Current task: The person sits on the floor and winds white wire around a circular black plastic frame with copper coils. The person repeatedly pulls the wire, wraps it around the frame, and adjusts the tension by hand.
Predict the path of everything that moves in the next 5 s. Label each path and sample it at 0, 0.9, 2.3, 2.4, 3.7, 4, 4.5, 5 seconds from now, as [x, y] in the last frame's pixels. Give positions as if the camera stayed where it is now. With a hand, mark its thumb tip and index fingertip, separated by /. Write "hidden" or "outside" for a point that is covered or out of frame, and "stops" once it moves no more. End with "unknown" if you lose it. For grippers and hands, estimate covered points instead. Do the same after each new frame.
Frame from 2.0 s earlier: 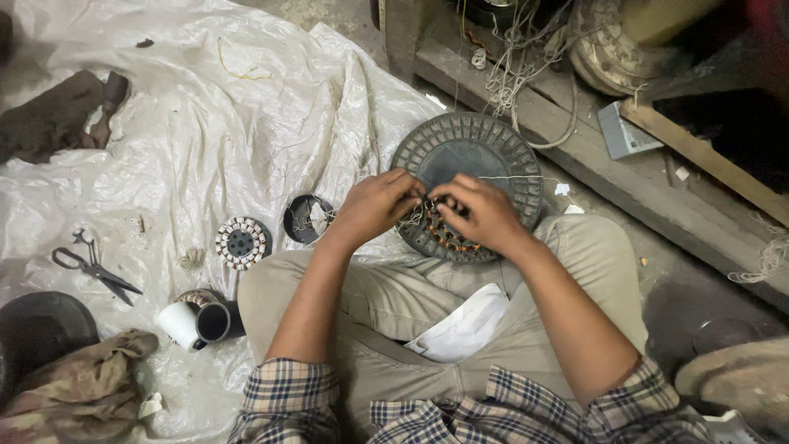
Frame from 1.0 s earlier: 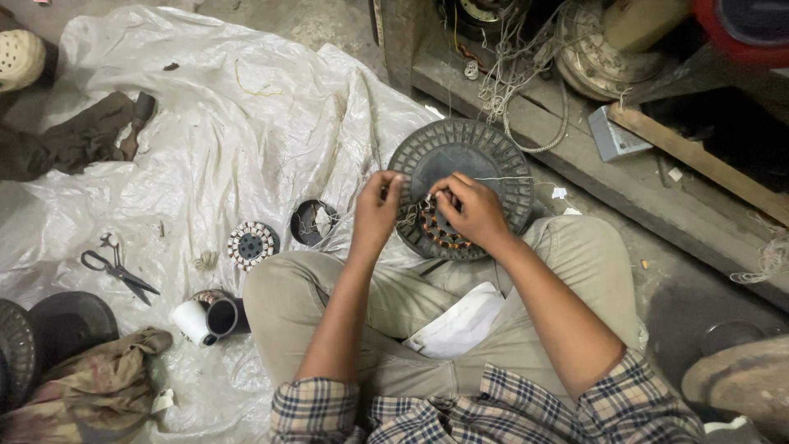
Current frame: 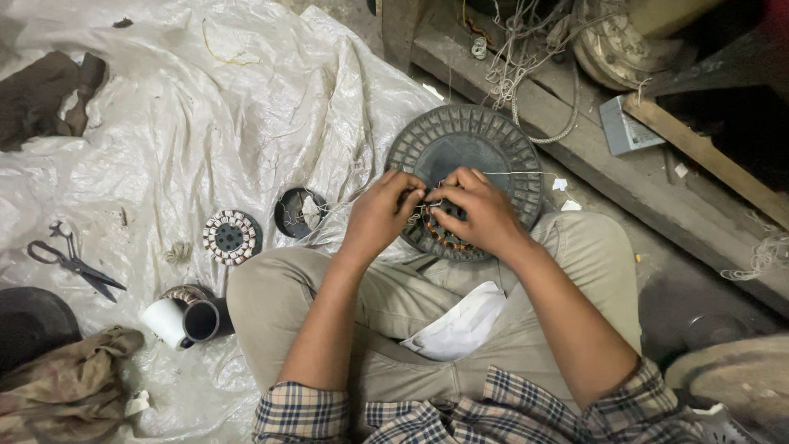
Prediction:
white wire: [423, 207] [428, 200] [437, 188] [423, 185] [361, 232] [394, 217] [413, 213] [413, 206]
left hand: [422, 192]/[418, 184] [425, 185]/[416, 182] [417, 194]/[419, 140] [379, 180]/[393, 129] [75, 164]/[87, 166] [222, 197]/[232, 191] [305, 252]/[313, 242] unknown
right hand: [438, 212]/[434, 197] [446, 188]/[443, 180] [458, 185]/[456, 178] [436, 220]/[436, 205] [440, 249]/[447, 183] [463, 300]/[444, 285] [765, 359]/[745, 340] [483, 326]/[481, 303]

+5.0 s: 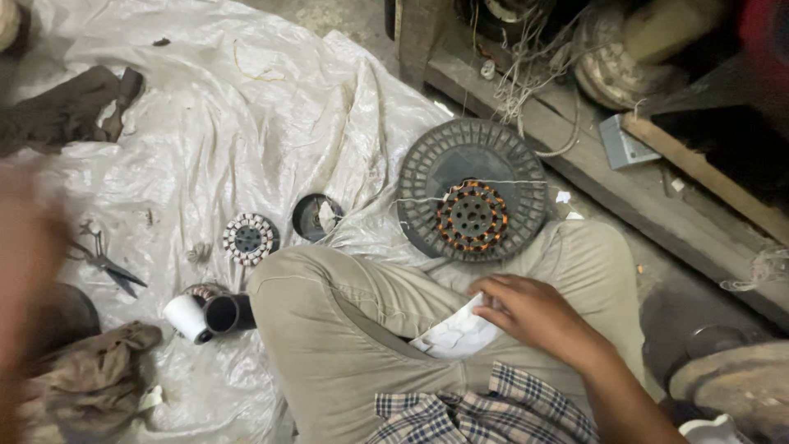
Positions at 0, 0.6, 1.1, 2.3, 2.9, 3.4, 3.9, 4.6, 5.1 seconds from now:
white wire: [417, 200] [409, 199] [410, 197] [418, 193] [429, 206] [434, 202] [431, 206] [438, 197] [427, 207]
round black frame with copper coils: [472, 216] [472, 216] [472, 216] [454, 206] [469, 200] [473, 199] [466, 212] [465, 213] [468, 205]
right hand: [482, 313]/[480, 292] [456, 273]/[454, 268] [459, 277]/[457, 271] [443, 248]/[490, 184] [442, 209]/[446, 202] [447, 205]/[451, 199] [453, 189]/[454, 186] [450, 189]/[451, 183] [444, 216]/[446, 206]

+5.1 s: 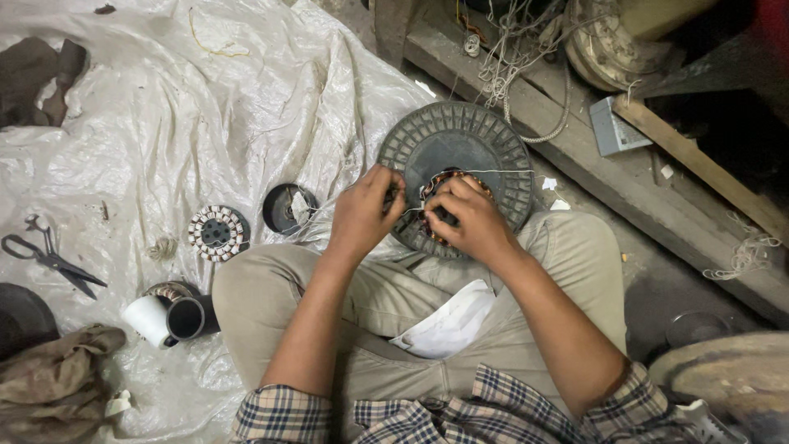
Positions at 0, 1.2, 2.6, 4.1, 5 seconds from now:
white wire: [413, 210] [418, 209] [417, 206] [434, 191] [434, 192]
left hand: [402, 195]/[396, 185] [417, 231]/[415, 193] [419, 218]/[415, 193] [433, 206]/[424, 192] [433, 207]/[424, 195]
right hand: [431, 219]/[433, 209] [434, 212]/[437, 204] [433, 213]/[432, 196] [438, 199]/[442, 193] [438, 199]/[442, 196]

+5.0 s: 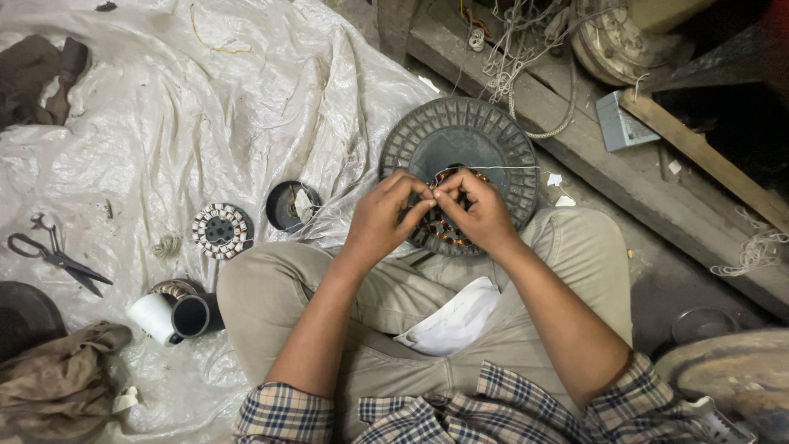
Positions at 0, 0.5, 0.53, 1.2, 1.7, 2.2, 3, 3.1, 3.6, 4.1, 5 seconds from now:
left hand: [433, 204]/[424, 192] [430, 205]/[423, 194] [430, 205]/[423, 195] [431, 203]/[425, 194] [430, 210]/[423, 198] [429, 208]/[423, 197] [428, 202]/[422, 185] [432, 210]/[426, 190] [421, 196]/[410, 177] [432, 208]/[426, 194] [432, 205]/[427, 197]
right hand: [438, 196]/[442, 193] [435, 196]/[441, 195] [435, 198]/[442, 196] [437, 198]/[438, 187] [434, 202]/[436, 191] [435, 206]/[437, 197] [457, 180]/[473, 159] [454, 184]/[477, 135] [429, 211]/[427, 181] [435, 205]/[439, 195] [440, 207]/[450, 187]

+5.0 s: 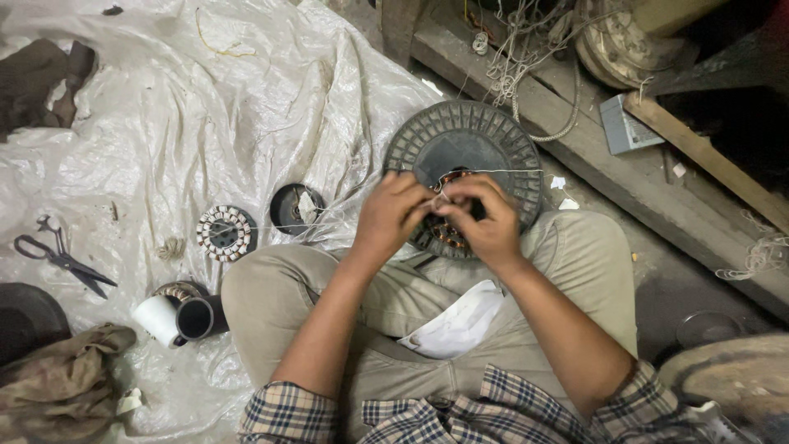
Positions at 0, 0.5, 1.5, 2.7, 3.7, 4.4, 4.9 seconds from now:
white wire: [439, 196] [421, 200] [389, 206] [424, 197] [411, 204] [387, 222] [436, 222]
left hand: [432, 207]/[427, 199] [406, 196]/[401, 171] [268, 152]/[275, 152] [419, 209]/[412, 203] [389, 204]/[400, 205] [96, 198]/[146, 203] [435, 240]/[415, 230]
right hand: [439, 209]/[449, 189] [438, 208]/[446, 204] [455, 225]/[457, 233] [432, 209]/[434, 193] [443, 212]/[433, 205] [515, 236]/[511, 249] [446, 219]/[445, 229]

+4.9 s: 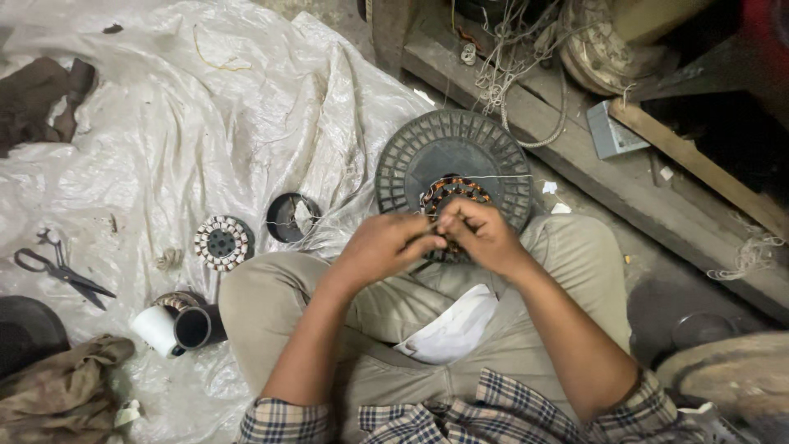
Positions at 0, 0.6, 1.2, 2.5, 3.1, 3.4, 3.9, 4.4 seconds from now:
white wire: [434, 226] [401, 212] [402, 216] [425, 193] stops
left hand: [433, 243]/[414, 234] [179, 167]/[212, 182] [287, 180]/[232, 168] [424, 218]/[420, 211] [416, 211]/[405, 196] [423, 215]/[417, 207] [422, 215]/[416, 205] [421, 207]/[417, 204]
right hand: [443, 223]/[443, 232] [464, 215]/[464, 218] [428, 220]/[425, 195] [443, 188]/[446, 169] [442, 192]/[444, 171] [441, 191]/[442, 173] [440, 191]/[440, 176] [436, 199]/[434, 183]

